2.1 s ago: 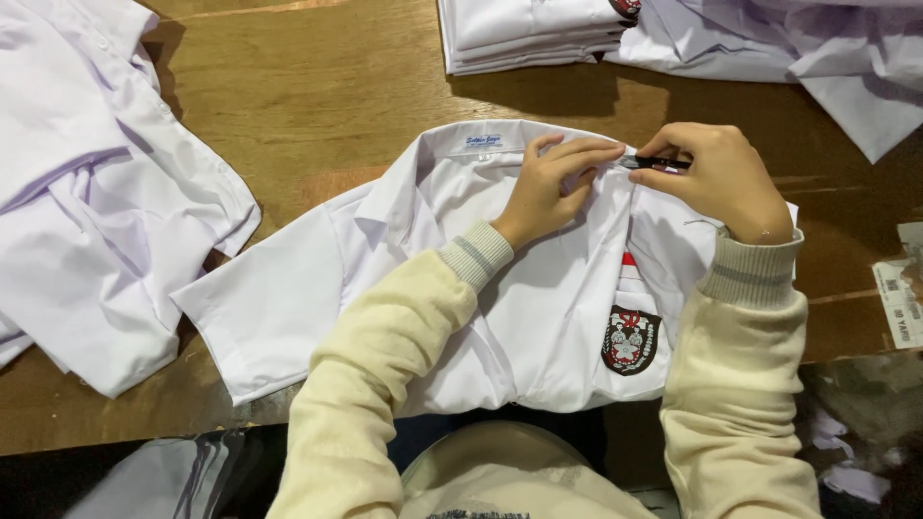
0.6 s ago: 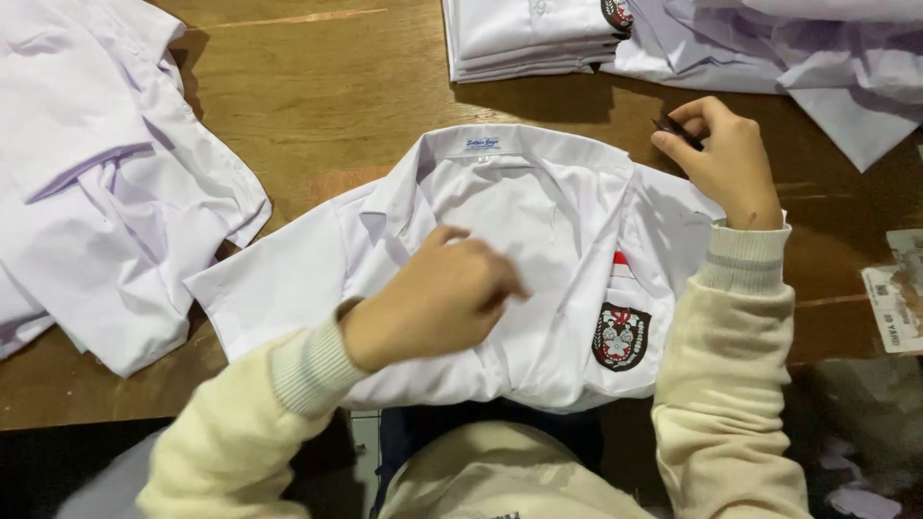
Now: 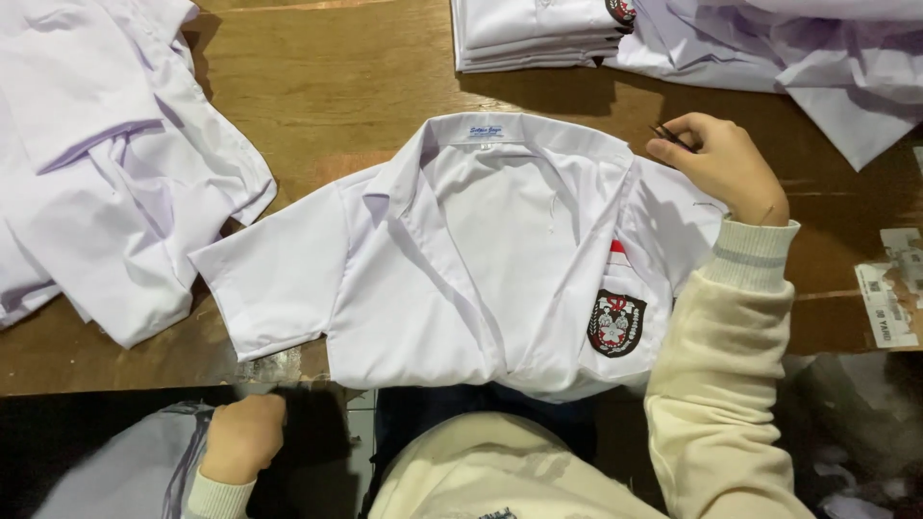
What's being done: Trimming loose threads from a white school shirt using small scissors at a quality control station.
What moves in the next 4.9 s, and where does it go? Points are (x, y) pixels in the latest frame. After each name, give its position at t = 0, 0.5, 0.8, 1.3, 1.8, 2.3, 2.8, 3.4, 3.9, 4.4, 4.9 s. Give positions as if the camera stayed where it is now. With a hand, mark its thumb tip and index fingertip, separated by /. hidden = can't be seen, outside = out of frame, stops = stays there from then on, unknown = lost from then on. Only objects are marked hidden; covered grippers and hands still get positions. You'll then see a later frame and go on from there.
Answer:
small black and magenta thread snips: (672, 138) (646, 166) (644, 161) (646, 164) (647, 167) (655, 160) (663, 133) (635, 124) (607, 133) (616, 125) (619, 127)
left hand: (257, 426)/(271, 432) (339, 448)/(331, 445) (492, 256)/(493, 230) (554, 199)/(546, 191) (376, 293)/(359, 296) (259, 451)/(267, 413) (384, 350)/(406, 313) (544, 129)/(541, 111) (554, 146)/(541, 127) (572, 154)/(562, 128) (572, 149)/(559, 135)
right hand: (652, 146)/(661, 139) (605, 187)/(637, 173) (613, 182)/(630, 161) (618, 181)/(634, 163) (620, 183)/(636, 165) (620, 170)/(644, 161) (643, 126)/(659, 122) (587, 167)/(616, 114) (588, 139)/(594, 132) (587, 142)/(595, 128) (585, 147)/(598, 115)

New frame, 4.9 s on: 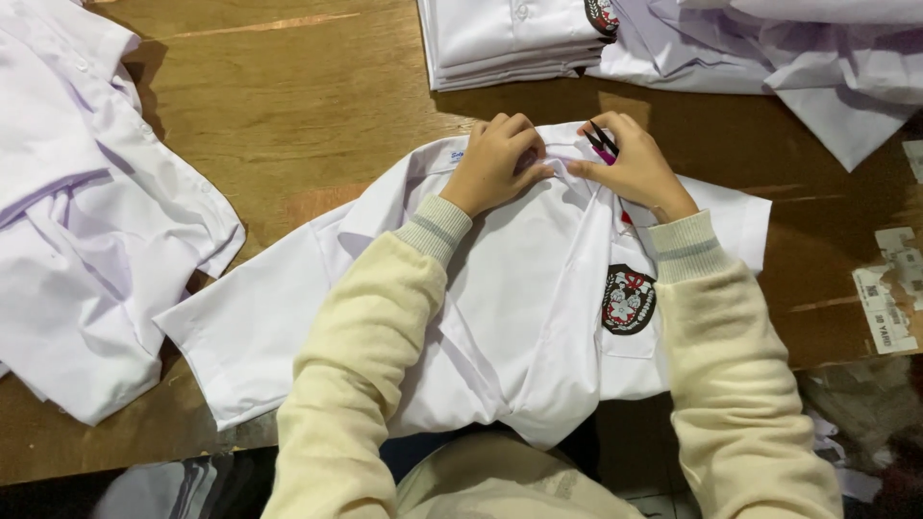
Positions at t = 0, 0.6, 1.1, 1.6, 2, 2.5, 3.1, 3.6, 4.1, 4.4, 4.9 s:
small black and magenta thread snips: (603, 143) (635, 107) (608, 121) (590, 147) (591, 151) (588, 153) (595, 141) (573, 173) (572, 177) (571, 173) (564, 171)
left hand: (555, 170)/(540, 154) (551, 160)/(540, 159) (547, 154)/(539, 154) (537, 142)/(536, 128) (523, 153)/(537, 166) (522, 148)/(540, 152) (519, 145)/(546, 127) (533, 133)/(522, 127) (537, 158)/(529, 152) stops
right hand: (568, 165)/(580, 130) (613, 112)/(627, 79) (598, 122)/(591, 89) (574, 154)/(575, 125) (580, 158)/(590, 123) (580, 160)/(590, 127) (580, 144)/(592, 114) (559, 182)/(564, 166) (558, 186)/(561, 165) (554, 180)/(561, 161) (549, 177)/(555, 165)

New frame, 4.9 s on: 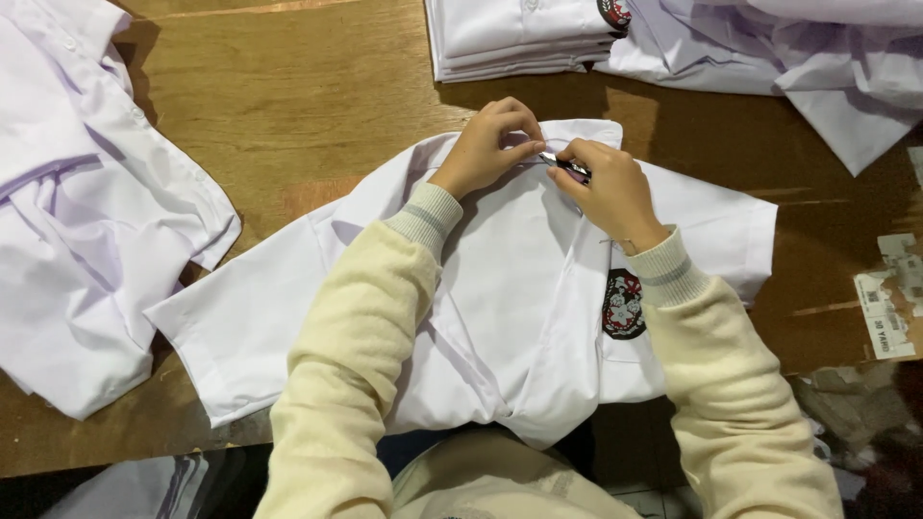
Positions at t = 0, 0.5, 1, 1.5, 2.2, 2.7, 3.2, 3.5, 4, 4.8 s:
small black and magenta thread snips: (570, 167) (571, 167) (576, 154) (578, 143) (632, 106) (599, 141) (560, 157) (566, 157) (570, 151) (574, 148)
left hand: (545, 146)/(541, 144) (543, 144)/(539, 142) (537, 140)/(528, 149) (274, 497)/(276, 499) (250, 497)/(242, 492) (358, 421)/(355, 325) (530, 169)/(529, 145) (537, 168)/(533, 147) (535, 150)/(530, 147) (525, 165)/(536, 148)
right hand: (554, 172)/(561, 161) (557, 170)/(562, 161) (562, 157)/(572, 153) (570, 148)/(575, 149) (629, 102)/(633, 102) (561, 147)/(575, 130) (544, 164)/(554, 153) (549, 159)/(555, 153) (557, 159)/(555, 152) (559, 163)/(554, 154)

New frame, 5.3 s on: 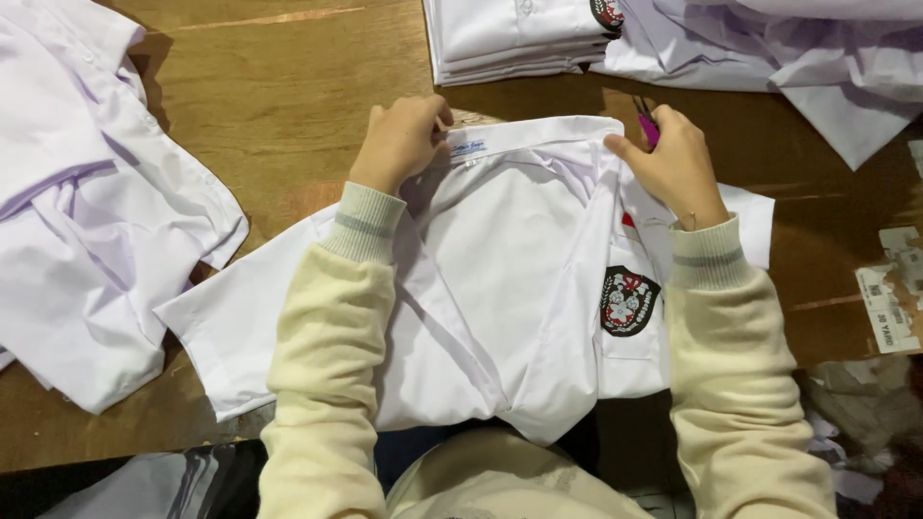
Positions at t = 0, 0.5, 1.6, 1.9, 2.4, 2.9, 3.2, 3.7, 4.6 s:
left hand: (443, 147)/(445, 126) (400, 127)/(413, 120) (587, 135)/(587, 122) (602, 155)/(593, 129) (594, 153)/(588, 150) (587, 134)/(583, 132) (577, 124)/(581, 122) (588, 153)/(585, 149) (573, 155)/(576, 149)
right hand: (608, 138)/(647, 143) (621, 148)/(652, 135) (609, 154)/(637, 136) (607, 160)/(632, 142) (604, 162)/(621, 143) (609, 161)/(623, 144) (608, 156)/(623, 140) (603, 156)/(617, 142) (609, 158)/(614, 143)

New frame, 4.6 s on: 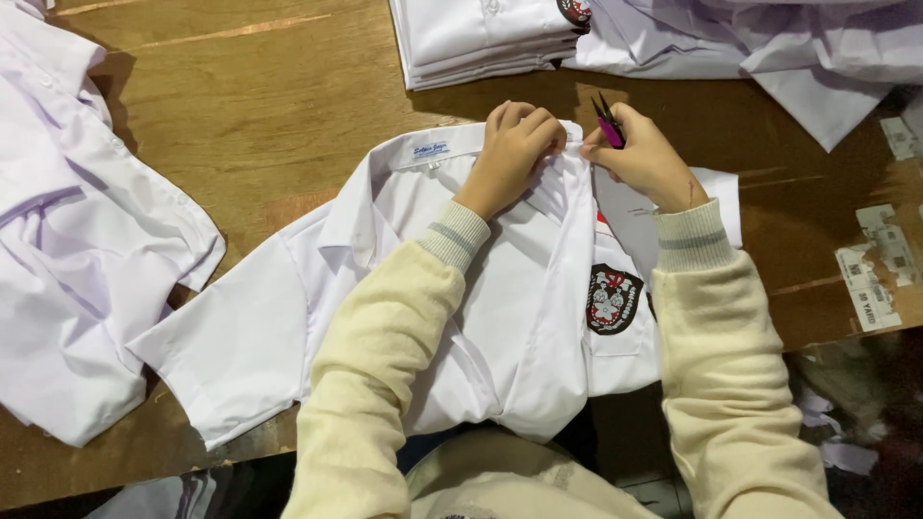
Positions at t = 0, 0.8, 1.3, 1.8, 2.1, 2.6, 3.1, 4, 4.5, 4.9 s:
small black and magenta thread snips: (609, 124) (599, 124) (585, 138) (588, 141) (613, 131) (606, 126) (595, 139) (584, 141) stops
left hand: (553, 154)/(555, 148) (541, 134)/(548, 142) (552, 141)/(553, 140) (554, 145)/(553, 147) (562, 156)/(562, 155) (559, 145)/(561, 141) (562, 139)/(557, 135) (555, 144)/(555, 137) stops
right hand: (587, 155)/(591, 139) (586, 140)/(594, 95) (596, 151)/(581, 125) (591, 157)/(586, 130) (610, 147)/(607, 118) (597, 142)/(599, 111) (597, 154)/(591, 129) (592, 157)/(583, 132) stops

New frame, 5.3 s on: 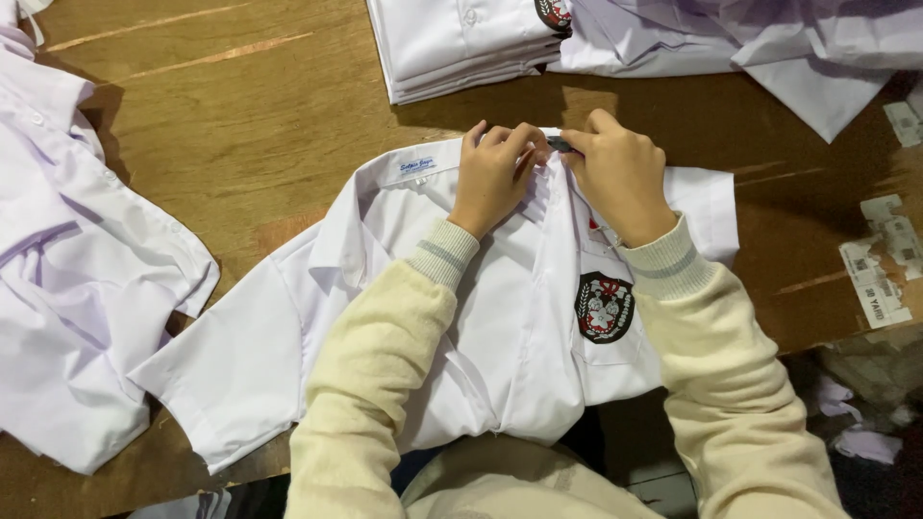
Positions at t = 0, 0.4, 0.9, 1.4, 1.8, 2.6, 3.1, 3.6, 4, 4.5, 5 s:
small black and magenta thread snips: (564, 144) (564, 145) (600, 116) (585, 124) (600, 119) (585, 233) (560, 308) (650, 286) (629, 275) (623, 226) (613, 212)
left hand: (537, 154)/(539, 150) (538, 153)/(539, 149) (538, 155)/(537, 151) (529, 177)/(526, 176) (537, 186)/(532, 184) (555, 170)/(555, 160) (558, 174)/(559, 161) (561, 178)/(567, 165) (568, 181)/(577, 166) (570, 176)/(580, 161) (574, 175)/(579, 163)
right hand: (577, 159)/(566, 142) (576, 160)/(567, 143) (590, 123)/(595, 100) (559, 162)/(581, 137) (582, 155)/(589, 125) (547, 247)/(569, 227) (539, 320)/(553, 302) (612, 293)/(642, 292) (606, 288)/(625, 272) (609, 232)/(621, 210) (600, 216)/(611, 197)

